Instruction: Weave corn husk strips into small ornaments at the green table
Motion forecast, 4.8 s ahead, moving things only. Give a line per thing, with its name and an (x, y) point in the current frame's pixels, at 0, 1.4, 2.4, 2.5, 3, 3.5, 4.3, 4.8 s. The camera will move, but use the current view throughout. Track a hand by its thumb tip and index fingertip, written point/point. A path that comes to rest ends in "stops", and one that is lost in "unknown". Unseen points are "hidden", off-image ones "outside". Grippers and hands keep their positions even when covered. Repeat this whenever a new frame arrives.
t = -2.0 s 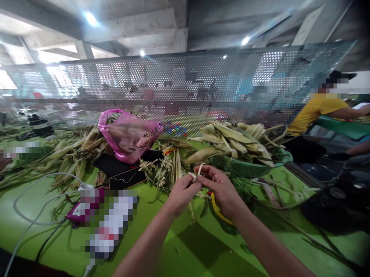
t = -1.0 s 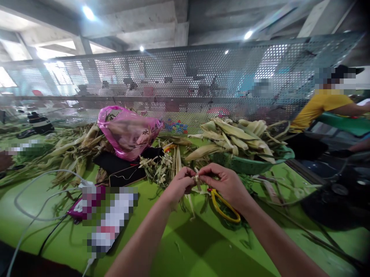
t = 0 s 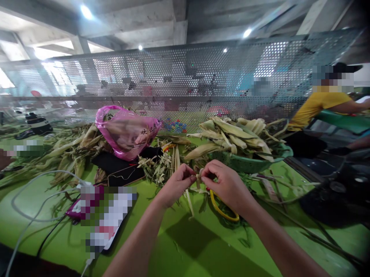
right hand: (205, 177)/(205, 181) (204, 175)/(201, 177) (205, 177)/(203, 179) (205, 178)/(204, 180) (204, 177)/(203, 179) (201, 175)/(200, 174) (198, 177)/(198, 171) (202, 176)/(203, 178)

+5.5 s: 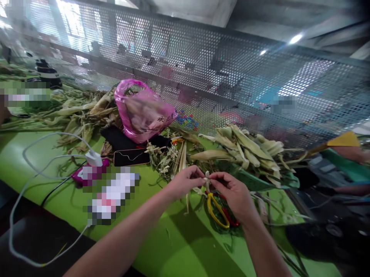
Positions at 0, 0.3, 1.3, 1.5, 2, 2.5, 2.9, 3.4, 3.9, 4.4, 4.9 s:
small woven corn husk ornament: (207, 179) (208, 179) (206, 177) (206, 177) (205, 176) (206, 177) (209, 178) (208, 176) (207, 177) (202, 174) (201, 175)
left hand: (207, 181)/(203, 180) (208, 182)/(204, 180) (203, 178)/(203, 179) (200, 177)/(203, 178) (198, 177)/(200, 177) (198, 177)/(202, 176) (199, 179)/(202, 178) (210, 179)/(204, 175) (208, 179)/(201, 174) (206, 176)/(202, 179) (204, 176)/(199, 178)
right hand: (211, 180)/(210, 179) (210, 181)/(211, 180) (205, 180)/(207, 173) (205, 179)/(206, 173) (206, 179)/(208, 170) (212, 176)/(210, 180) (216, 173)/(214, 179) (215, 174)/(214, 177) (212, 177)/(212, 176) (212, 178)/(210, 175) (208, 183)/(207, 174)

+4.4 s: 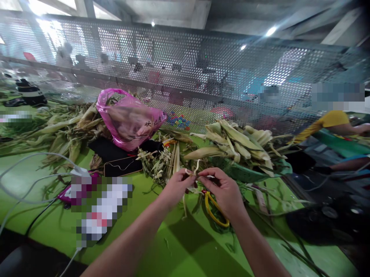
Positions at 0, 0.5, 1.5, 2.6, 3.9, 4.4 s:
left hand: (197, 176)/(194, 180) (196, 176)/(192, 179) (194, 171)/(195, 171) (191, 171)/(191, 173) (199, 183)/(198, 183) (203, 188)/(194, 178)
right hand: (203, 177)/(201, 175) (199, 184)/(197, 174) (198, 184)/(190, 177) (204, 177)/(209, 168) (201, 181)/(200, 181) (202, 182)/(200, 182)

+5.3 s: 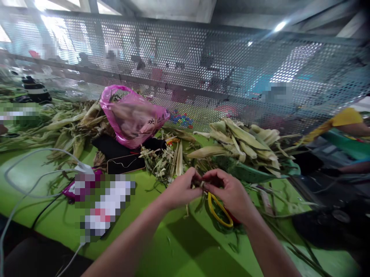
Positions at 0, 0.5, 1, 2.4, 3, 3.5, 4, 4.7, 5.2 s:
small woven corn husk ornament: (202, 185) (201, 185) (204, 187) (205, 182) (204, 182) (202, 179) (200, 175) stops
left hand: (202, 190)/(201, 183) (204, 181)/(199, 178) (209, 186)/(201, 183) (209, 187)/(201, 182) (210, 187)/(202, 181) (210, 184)/(199, 181) (202, 174)/(192, 174) stops
right hand: (204, 184)/(204, 178) (205, 183)/(205, 181) (208, 187)/(207, 184) (208, 182)/(211, 175) (206, 182)/(210, 181) (208, 180)/(207, 181) (208, 178)/(211, 178) (211, 177)/(214, 183) (206, 179)/(212, 176)

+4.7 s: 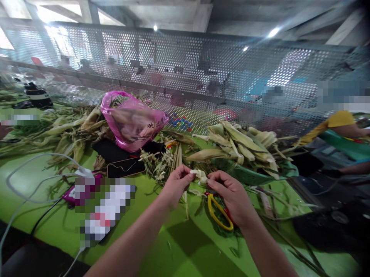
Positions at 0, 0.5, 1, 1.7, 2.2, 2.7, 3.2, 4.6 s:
small woven corn husk ornament: (199, 176) (200, 177) (201, 180) (202, 179) (201, 177) (204, 181) (207, 184) (199, 174)
left hand: (198, 173)/(191, 176) (200, 174)/(193, 177) (199, 175)/(193, 178) (203, 177)/(195, 180) (207, 183)/(196, 179) (210, 186)/(197, 181) (205, 185)/(194, 183) (196, 173)/(188, 174)
right hand: (209, 179)/(213, 185) (204, 182)/(211, 179) (207, 185)/(208, 182) (207, 183)/(206, 181) (206, 182)/(206, 176) (211, 179)/(211, 182) (214, 179)/(217, 183) (207, 178)/(208, 185)

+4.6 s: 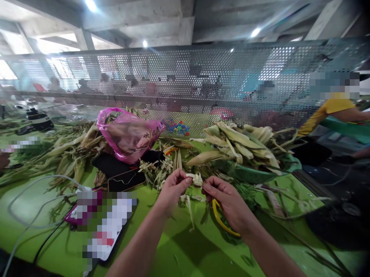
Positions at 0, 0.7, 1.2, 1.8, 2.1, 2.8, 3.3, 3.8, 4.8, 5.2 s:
small woven corn husk ornament: (196, 179) (197, 184) (199, 187) (201, 196) (208, 199) (198, 189) (191, 181) (193, 182) (195, 180) (193, 183)
left hand: (193, 179)/(186, 181) (202, 186)/(199, 188) (205, 193)/(202, 194) (208, 200)/(205, 205) (213, 208)/(211, 213) (202, 186)/(202, 190) (191, 179)/(187, 177) (200, 185)/(192, 181) (196, 181)/(196, 176) (194, 179)/(190, 189)
right hand: (204, 183)/(207, 190) (205, 184)/(207, 190) (205, 184)/(201, 183) (203, 192)/(206, 191) (205, 189)/(207, 188) (205, 184)/(210, 188) (196, 190)/(200, 192) (201, 190)/(201, 194) (202, 184)/(204, 186) (201, 186)/(203, 192)

